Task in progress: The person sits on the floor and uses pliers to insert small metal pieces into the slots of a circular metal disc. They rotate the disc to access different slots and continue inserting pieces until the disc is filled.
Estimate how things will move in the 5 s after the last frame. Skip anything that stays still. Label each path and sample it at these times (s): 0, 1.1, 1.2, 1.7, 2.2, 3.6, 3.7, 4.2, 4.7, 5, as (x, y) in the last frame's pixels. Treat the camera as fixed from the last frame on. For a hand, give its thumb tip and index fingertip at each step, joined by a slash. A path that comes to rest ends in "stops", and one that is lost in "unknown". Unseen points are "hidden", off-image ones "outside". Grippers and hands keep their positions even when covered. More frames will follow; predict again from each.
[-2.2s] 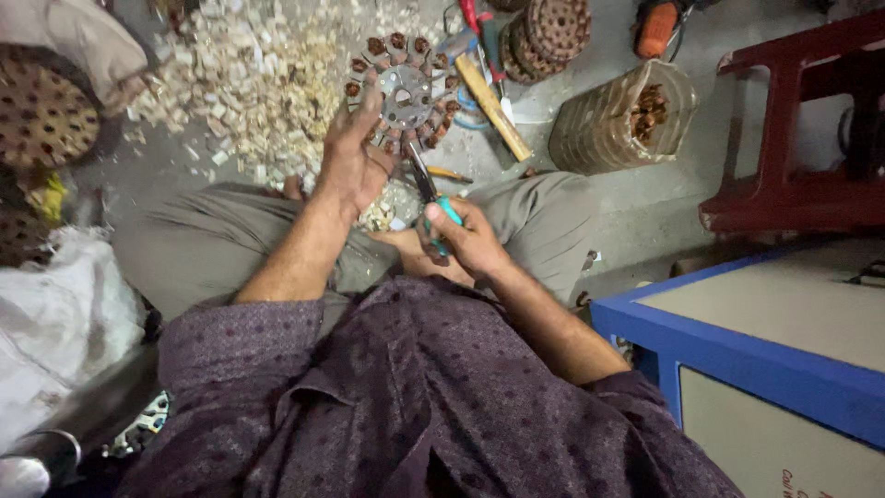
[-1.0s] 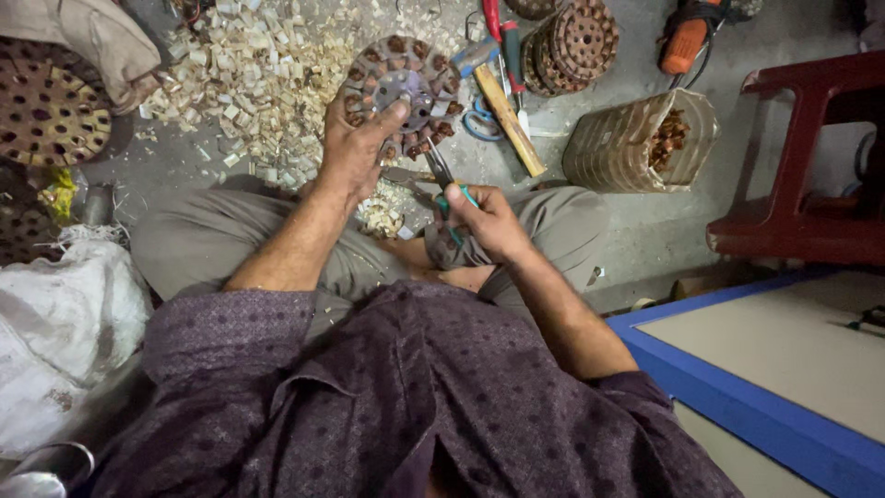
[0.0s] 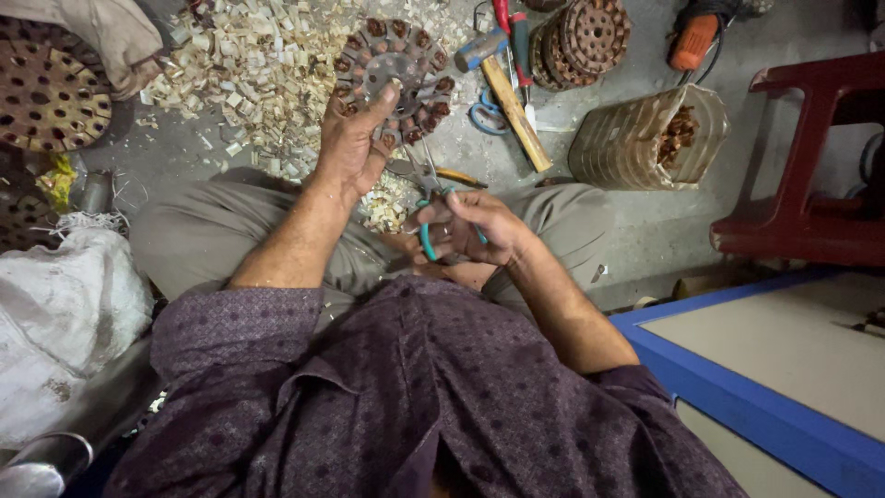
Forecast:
round metal stator disc with copper windings: (393, 82) (402, 92) (401, 94) (392, 81) (399, 88) (386, 97) (381, 97) (382, 98) (389, 103) (389, 108)
teal-handled needle-nose pliers: (438, 198) (437, 189) (440, 189) (427, 198) (445, 202) (474, 159) (472, 169) (460, 174) (458, 180) (463, 172)
left hand: (393, 92)/(383, 64) (401, 100)/(394, 69) (401, 101)/(389, 71) (394, 92)/(389, 75) (398, 96)/(387, 63) (292, 66)/(381, 35) (289, 67)/(380, 32) (291, 61)/(382, 29) (369, 90)/(407, 76) (376, 93)/(401, 85)
right hand: (455, 195)/(424, 218) (449, 195)/(442, 226) (435, 200)/(445, 227) (431, 214)/(415, 224) (466, 203)/(442, 228) (469, 186)/(477, 165) (467, 188)/(476, 169) (465, 197)/(466, 173) (448, 197)/(467, 190) (458, 193)/(473, 183)

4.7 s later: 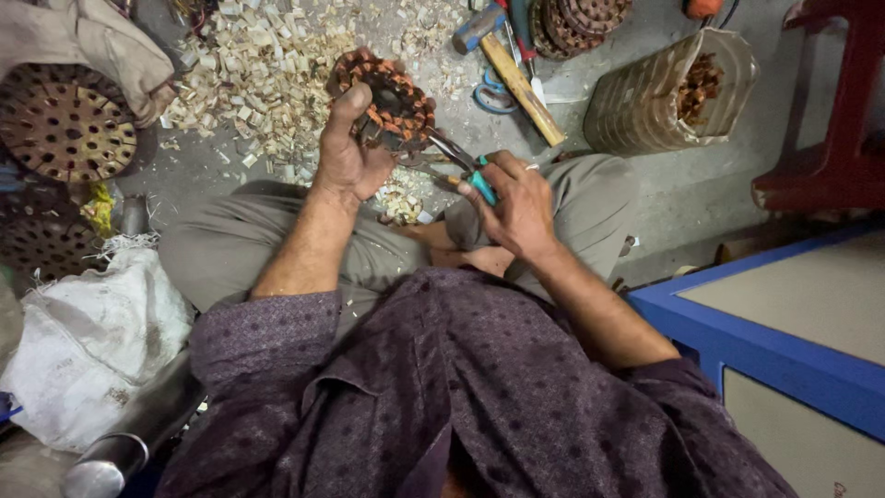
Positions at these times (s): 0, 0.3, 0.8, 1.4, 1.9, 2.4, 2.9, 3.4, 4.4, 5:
round metal stator disc with copper windings: (382, 101) (384, 106) (385, 110) (384, 118) (383, 113) (379, 105) (380, 105) (411, 117) (384, 109) (390, 105)
teal-handled needle-nose pliers: (470, 167) (473, 159) (470, 163) (471, 161) (462, 166) (465, 154) (459, 163) (481, 181) (633, 146) (476, 166)
left hand: (357, 92)/(399, 69) (366, 93)/(396, 80) (375, 93)/(393, 88) (388, 109)/(392, 102) (384, 118)/(393, 93) (391, 124)/(373, 76) (404, 145)/(388, 76) (408, 170)/(418, 102) (358, 116)/(389, 87) (357, 103)/(409, 91)
right hand: (461, 187)/(482, 177) (470, 182)/(486, 169) (458, 181)/(481, 167) (466, 173)/(480, 171) (458, 181)/(470, 171) (451, 172)/(477, 159) (449, 178)/(466, 185) (479, 192)/(479, 219) (638, 143)/(612, 141) (476, 194)/(484, 175)

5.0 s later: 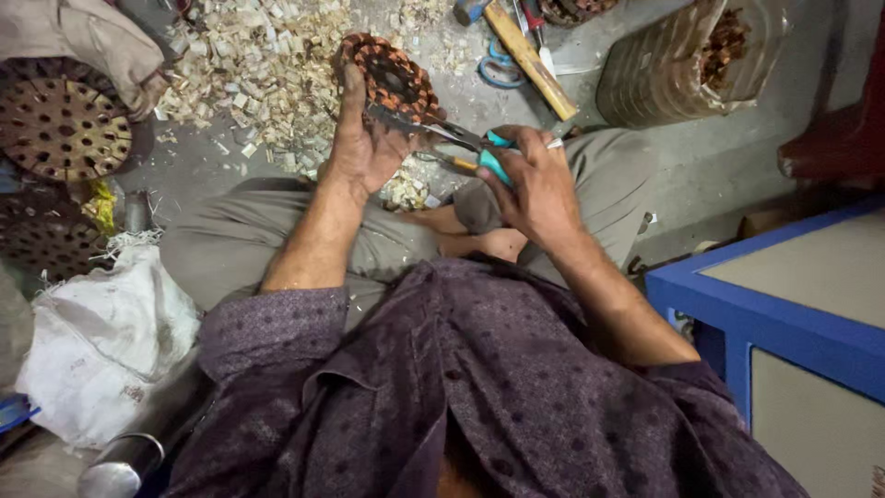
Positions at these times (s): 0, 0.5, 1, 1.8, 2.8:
teal-handled needle-nose pliers: (481, 145) (476, 153) (474, 157) (484, 151) (665, 83)
left hand: (352, 85)/(408, 68) (389, 98)/(411, 65) (397, 101)/(406, 85) (413, 119)/(417, 86) (369, 99)/(389, 75)
right hand: (482, 175)/(490, 154) (470, 177)/(488, 161) (468, 182)/(478, 171) (475, 166)/(491, 163) (690, 70)/(659, 76)

